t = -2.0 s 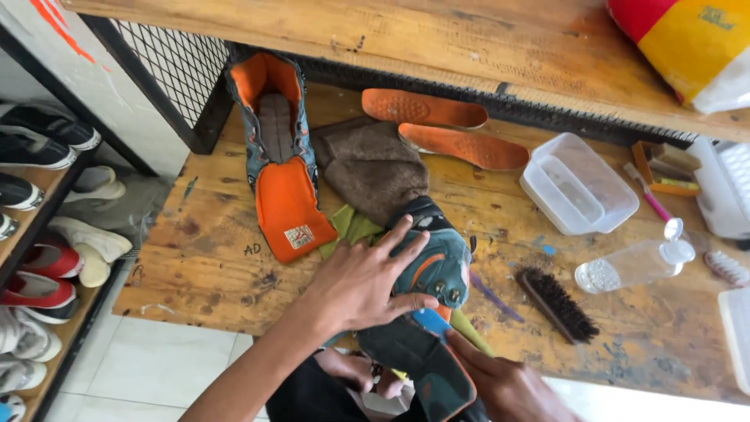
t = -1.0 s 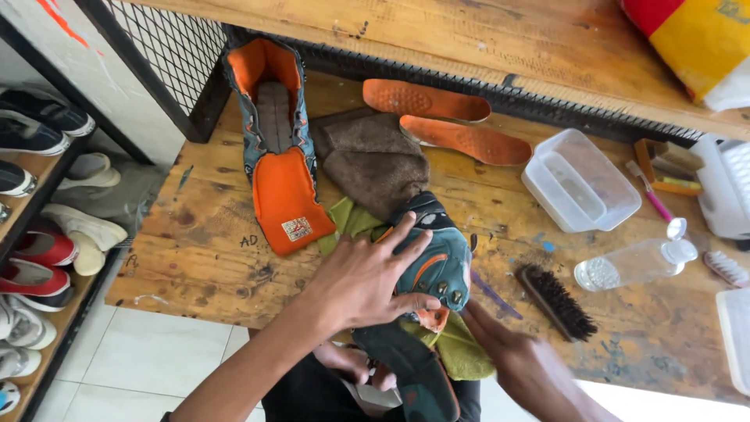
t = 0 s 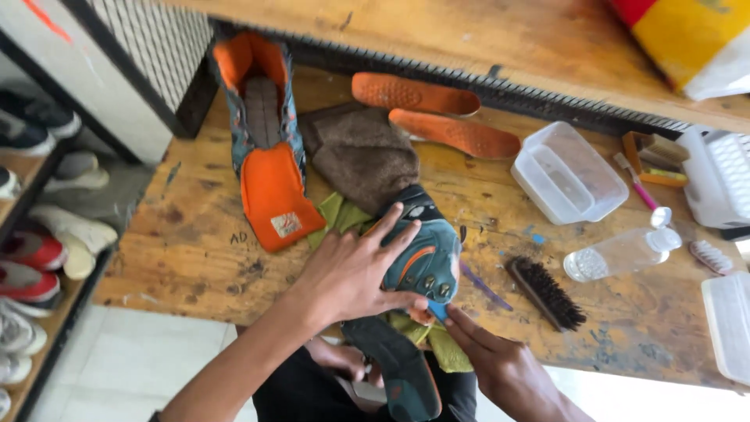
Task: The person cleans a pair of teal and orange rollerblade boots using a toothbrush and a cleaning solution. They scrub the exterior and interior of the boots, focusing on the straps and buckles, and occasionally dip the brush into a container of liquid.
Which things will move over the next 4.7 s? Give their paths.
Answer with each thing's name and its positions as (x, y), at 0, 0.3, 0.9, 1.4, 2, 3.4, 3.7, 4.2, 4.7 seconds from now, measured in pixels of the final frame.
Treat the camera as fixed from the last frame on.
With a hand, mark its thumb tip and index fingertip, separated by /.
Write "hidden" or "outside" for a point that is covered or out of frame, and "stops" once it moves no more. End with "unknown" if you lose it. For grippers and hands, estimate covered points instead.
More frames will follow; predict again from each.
teal and orange boot: (415, 264) (402, 269) (402, 257) (430, 211) (408, 212) (447, 178) (463, 196) stops
blue scrub brush with white bristles: (437, 311) (443, 297) (461, 261) (495, 287) (497, 210) (488, 198) (501, 207) (502, 297) (439, 258)
left hand: (426, 302)/(420, 219) (346, 311)/(333, 228) (353, 242)/(326, 199) (416, 150)/(390, 101) (378, 270)/(338, 161) (463, 72)/(447, 7) (497, 184)/(501, 82) (474, 168)/(470, 90) (466, 212)/(403, 104)
right hand: (489, 353)/(444, 321) (473, 319)/(459, 295) (491, 292)/(478, 276) (507, 320)/(504, 289) (460, 252)/(480, 248) (454, 250)/(469, 234) (461, 256)/(492, 254) (535, 340)/(527, 314) (463, 294)/(449, 270)

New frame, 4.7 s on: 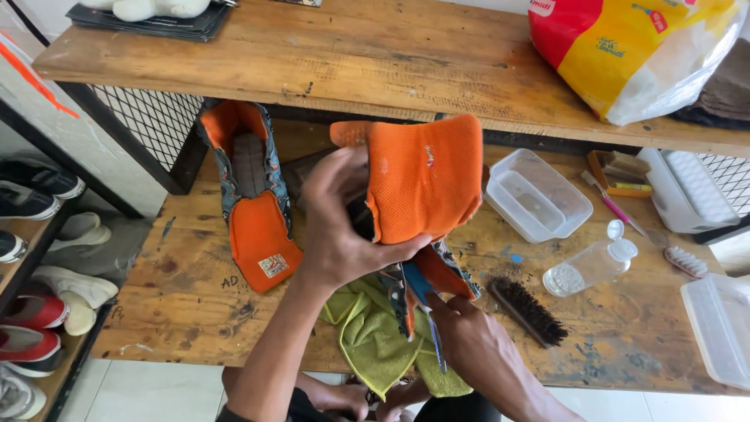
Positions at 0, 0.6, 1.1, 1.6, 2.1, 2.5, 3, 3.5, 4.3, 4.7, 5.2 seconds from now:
teal and orange boot: (416, 229) (418, 234) (434, 255) (420, 261) (465, 293) (440, 291) (446, 276) (450, 298) (428, 263) (460, 272) (443, 264)
blue scrub brush with white bristles: (418, 285) (434, 303) (479, 270) hidden hidden hidden hidden hidden (437, 372) hidden hidden
left hand: (425, 241)/(356, 155) (408, 219)/(369, 184) (368, 306)/(351, 229) (344, 326)/(379, 285) (356, 317)/(383, 283) (343, 314)/(380, 282) (352, 297)/(393, 265) (346, 318)/(368, 285) (336, 299)/(376, 271) (354, 283)/(389, 271) (340, 298)/(379, 270)
right hand: (443, 318)/(429, 295) (444, 332)/(442, 294) (456, 318)/(459, 320) (451, 341)/(454, 331) (466, 390)/(467, 399) (447, 400)/(441, 394) (455, 373)/(448, 368) (435, 399)/(432, 395) (445, 380)/(461, 394) (430, 373)/(462, 394) (454, 370)/(470, 374)

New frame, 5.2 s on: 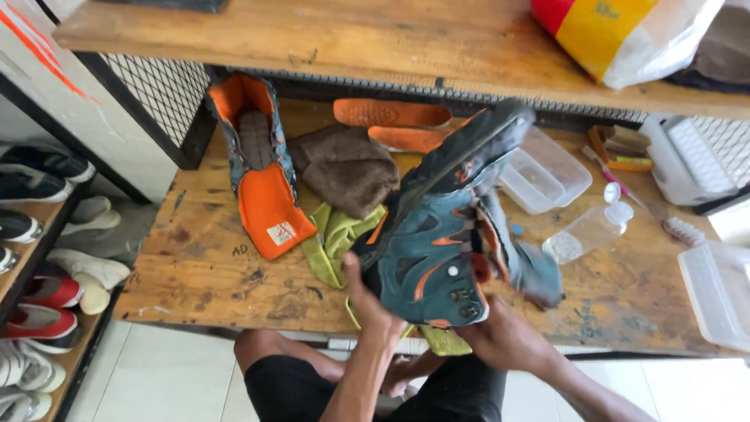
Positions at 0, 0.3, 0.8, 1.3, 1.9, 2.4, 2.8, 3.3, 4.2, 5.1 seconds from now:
teal and orange boot: (443, 229) (466, 251) (440, 229) (446, 247) (458, 253) (452, 250) (441, 256) (361, 254) (373, 253) (382, 249)
blue scrub brush with white bristles: hidden hidden hidden hidden hidden hidden hidden (490, 336) (380, 255) (397, 294)
left hand: (346, 260)/(383, 237) (363, 267)/(397, 246) (352, 262)/(388, 241) (354, 272)/(389, 250) (358, 276)/(374, 251) (356, 268)/(395, 250) (350, 275)/(388, 250) (330, 290)/(361, 294) (347, 312)/(305, 263) (365, 286)/(348, 219)
right hand: (454, 328)/(469, 333) (451, 353)/(454, 351) (450, 340)/(436, 314) (441, 343)/(437, 343) (448, 347)/(446, 352) (439, 348)/(446, 355) (448, 302)/(431, 322) (493, 368)/(493, 342) (426, 255)/(419, 241) (427, 275)/(420, 265)

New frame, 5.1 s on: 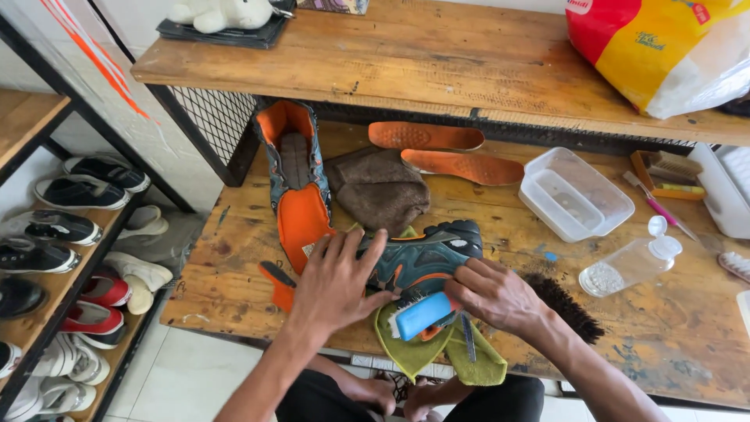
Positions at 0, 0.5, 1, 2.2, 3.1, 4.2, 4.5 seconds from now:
blue scrub brush with white bristles: (424, 314) (433, 331) (413, 313) (409, 307) hidden hidden (406, 303)
left hand: (392, 303)/(378, 237) (401, 291)/(377, 231) (396, 290)/(379, 232) (394, 291)/(381, 233) (398, 291)/(381, 232) (402, 289)/(384, 227) (404, 287)/(388, 228)
right hand: (456, 297)/(449, 286) (470, 353)/(459, 334) (430, 384)/(419, 312) (447, 357)/(416, 310) (439, 339)/(412, 303) (410, 311)/(397, 304) (412, 322)/(397, 299)

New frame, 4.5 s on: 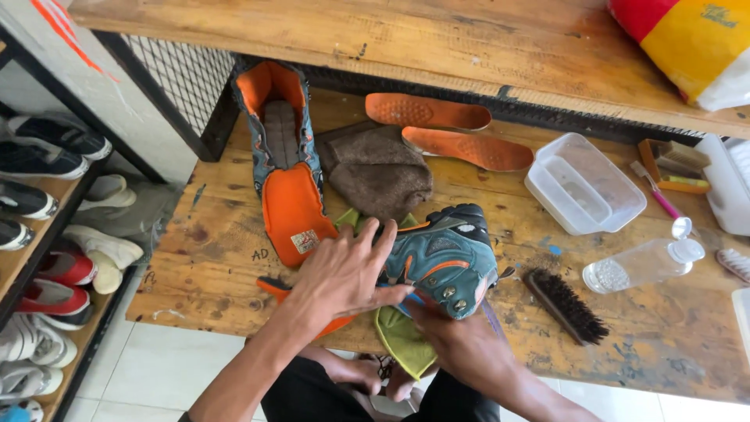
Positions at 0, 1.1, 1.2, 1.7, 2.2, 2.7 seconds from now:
blue scrub brush with white bristles: (410, 304) (422, 319) (423, 321) (427, 317) (430, 314) (437, 318)
right hand: (416, 325)/(401, 299) (422, 320)/(410, 310) (444, 345)/(420, 318) (433, 347)/(421, 297) (469, 358)/(438, 310) (481, 358)/(452, 320)

